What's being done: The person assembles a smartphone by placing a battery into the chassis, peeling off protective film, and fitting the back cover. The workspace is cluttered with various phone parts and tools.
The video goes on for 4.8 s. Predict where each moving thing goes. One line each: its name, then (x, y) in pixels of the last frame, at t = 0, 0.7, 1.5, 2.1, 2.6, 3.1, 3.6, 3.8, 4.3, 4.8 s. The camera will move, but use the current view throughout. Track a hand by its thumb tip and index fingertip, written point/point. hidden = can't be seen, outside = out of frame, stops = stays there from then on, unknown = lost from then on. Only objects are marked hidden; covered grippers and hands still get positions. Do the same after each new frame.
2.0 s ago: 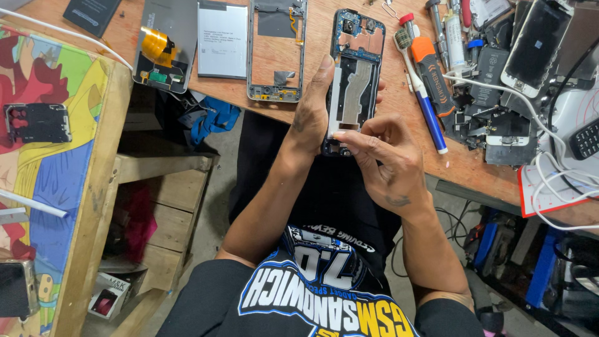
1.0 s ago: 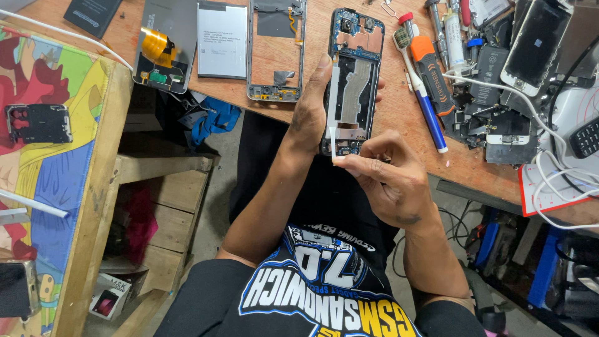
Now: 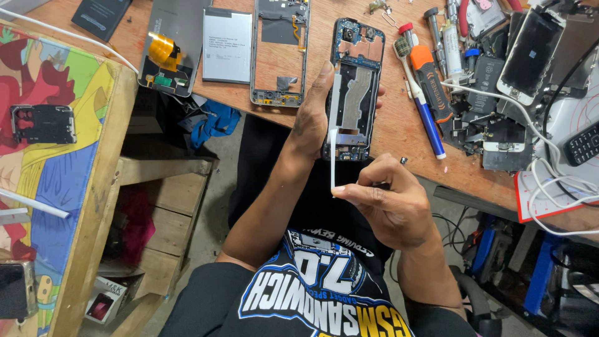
white stretchy adhesive strip: (333, 159) (328, 168) (334, 198) (339, 215) (345, 209) (348, 110) (353, 111) (360, 119) (349, 112) (348, 112)
right hand: (338, 199)/(336, 189) (334, 219)/(329, 209) (350, 283)/(337, 271) (369, 324)/(355, 324) (382, 312)/(365, 301) (368, 137)/(369, 119) (380, 124)/(379, 102) (391, 129)/(399, 123) (363, 120)/(369, 108) (361, 122)/(367, 113)

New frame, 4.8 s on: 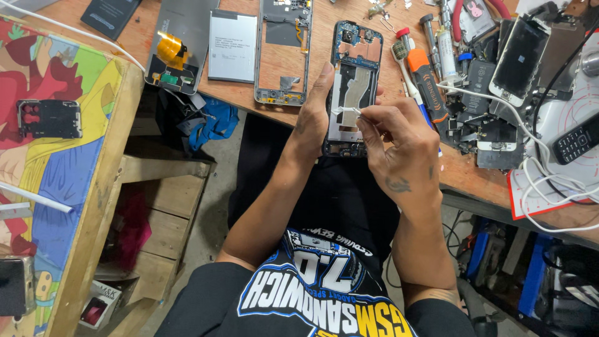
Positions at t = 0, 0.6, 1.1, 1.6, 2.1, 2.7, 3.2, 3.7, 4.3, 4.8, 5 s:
white stretchy adhesive strip: (347, 110) (362, 118) (345, 121) (341, 116) (338, 114) (336, 112) (337, 107) (337, 114) (334, 125) (338, 135) (338, 138)
metal tweezers: hidden hidden hidden hidden hidden hidden hidden (417, 122) (418, 139) (416, 153) (415, 159)
left hand: (321, 67)/(371, 79) (324, 64)/(368, 72) (321, 67)/(368, 77) (324, 67)/(370, 75) (325, 67)/(370, 74) (323, 66)/(364, 71) (322, 67)/(357, 69) (324, 66)/(363, 68) (319, 67)/(366, 71) stops
right hand: (360, 119)/(366, 110) (388, 131)/(397, 124) (356, 126)/(365, 119) (350, 122)/(350, 109) (349, 117)/(345, 106) (348, 119)/(344, 106) (354, 118)/(344, 105) (350, 121)/(346, 113) (354, 146)/(347, 137) (351, 168)/(350, 159) (353, 173)/(350, 166)

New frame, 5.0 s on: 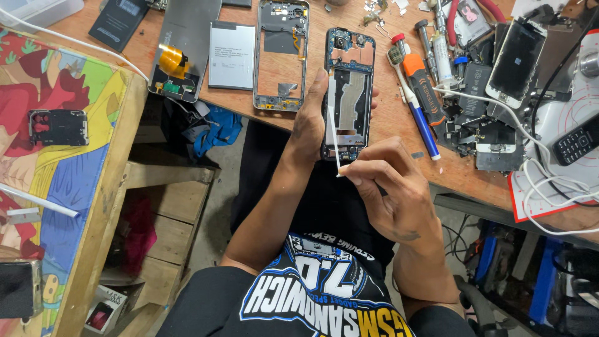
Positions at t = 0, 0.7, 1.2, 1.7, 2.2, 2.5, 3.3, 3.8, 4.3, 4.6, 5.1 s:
white stretchy adhesive strip: (334, 140) (333, 163) (332, 176) (333, 188) (330, 185) (330, 186) (332, 196) (348, 184) (367, 169) (380, 160) (370, 103)
metal tweezers: (409, 159) (406, 180) (393, 195) (378, 216) (358, 235) (353, 248) hidden hidden hidden hidden hidden
left hand: (317, 72)/(365, 76) (317, 71)/(365, 78) (317, 72)/(364, 78) (317, 72)/(365, 77) (316, 71)/(363, 75) (315, 70)/(363, 73) (315, 71)/(363, 78) (313, 69)/(362, 77) (309, 60)/(360, 65) (318, 68)/(356, 74) (340, 81)/(343, 65)
right hand: (349, 174)/(346, 167) (346, 224)/(340, 216) (344, 270)/(338, 258) (351, 307)/(338, 295) (355, 331)/(346, 333) outside/(361, 336) outside/(387, 331) unknown

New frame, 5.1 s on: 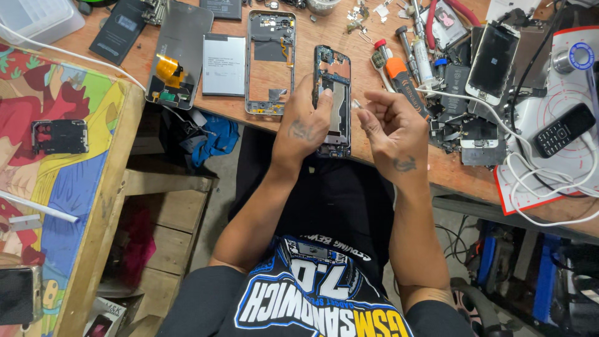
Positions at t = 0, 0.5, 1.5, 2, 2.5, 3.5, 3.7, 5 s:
open black phone chassis: (332, 102) (331, 102) (335, 102) (335, 102) (335, 102) (335, 102) (335, 102) (343, 95)
white stretchy adhesive strip: (357, 105) (348, 105) (333, 101) hidden hidden hidden hidden hidden
left hand: (327, 85)/(329, 71) (325, 105)/(313, 66) (323, 115)/(321, 68) (324, 117)/(326, 72) (345, 98)/(354, 75) (330, 33)/(325, 44) (309, 16)/(316, 6) (332, 102)/(318, 59)
right hand: (361, 110)/(366, 99) (355, 103)/(358, 103) (339, 108)/(343, 98) (361, 83)/(364, 96) (355, 93)/(358, 95) (404, 65)/(386, 85) (371, 70)/(375, 74) (371, 93)/(378, 69)

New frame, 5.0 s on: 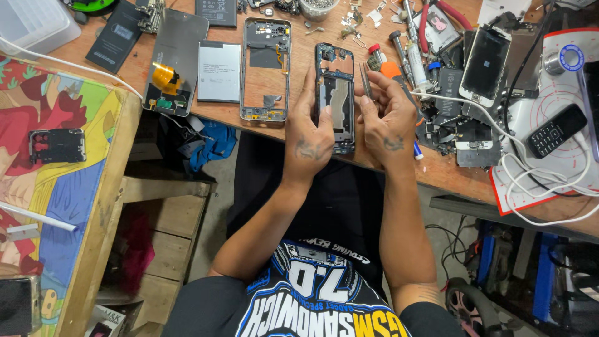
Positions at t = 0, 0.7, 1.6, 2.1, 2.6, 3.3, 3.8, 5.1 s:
open black phone chassis: (335, 99) (335, 95) (340, 92) (339, 93) (354, 88) (362, 78) (340, 88) (333, 90)
silver phone housing frame: (266, 70) (266, 70) (266, 70) (266, 70) (266, 70) (283, 67) (293, 89) (276, 84)
metal tweezers: (366, 82) (373, 90) (369, 124) hidden hidden hidden hidden hidden
left hand: (324, 107)/(310, 65) (316, 99)/(314, 71) (320, 106)/(318, 66) (319, 101)/(315, 63) (252, 21)/(243, 22) outside/(254, 15) (268, 31)/(280, 35) (274, 58)/(288, 62)
right hand: (363, 97)/(368, 74) (370, 105)/(382, 87) (377, 102)/(383, 89) (353, 121)/(356, 96) (356, 116)/(360, 95) (363, 112)/(370, 86) (347, 118)/(347, 94) (327, 120)/(338, 89)

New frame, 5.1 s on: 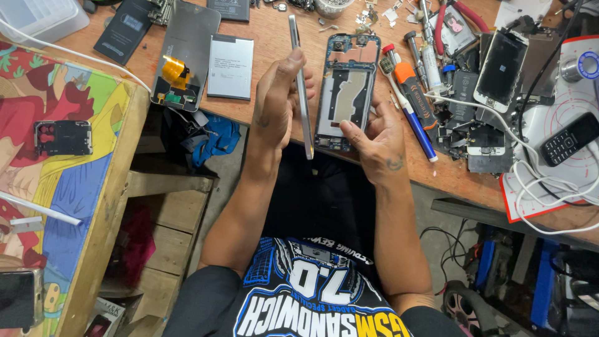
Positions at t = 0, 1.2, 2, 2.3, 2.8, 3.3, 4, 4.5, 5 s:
open black phone chassis: (347, 93) (364, 91) (369, 92) (369, 90) (368, 92) (368, 90) (367, 92) (375, 90) (375, 89)
silver phone housing frame: (301, 87) (313, 84) stops
silver Infinix battery: (230, 67) (236, 66) (244, 54) (335, 90) (377, 99) (382, 102) (378, 102) (385, 100) (386, 99)
left hand: (293, 58)/(305, 63) (256, 78)/(214, 36) (219, 41)/(228, 50) (306, 86)/(309, 79) (349, 100)/(352, 95) (356, 103)/(359, 95) (353, 104)/(355, 96) (352, 102)/(353, 82) (351, 101)/(347, 76)
right hand: (341, 123)/(353, 92) (363, 120)/(372, 89) (380, 115)/(375, 91) (393, 115)/(377, 89) (394, 113)/(377, 92) (392, 104)/(375, 83) (383, 110)/(373, 81) (374, 110)/(379, 76) (380, 113)/(381, 85)

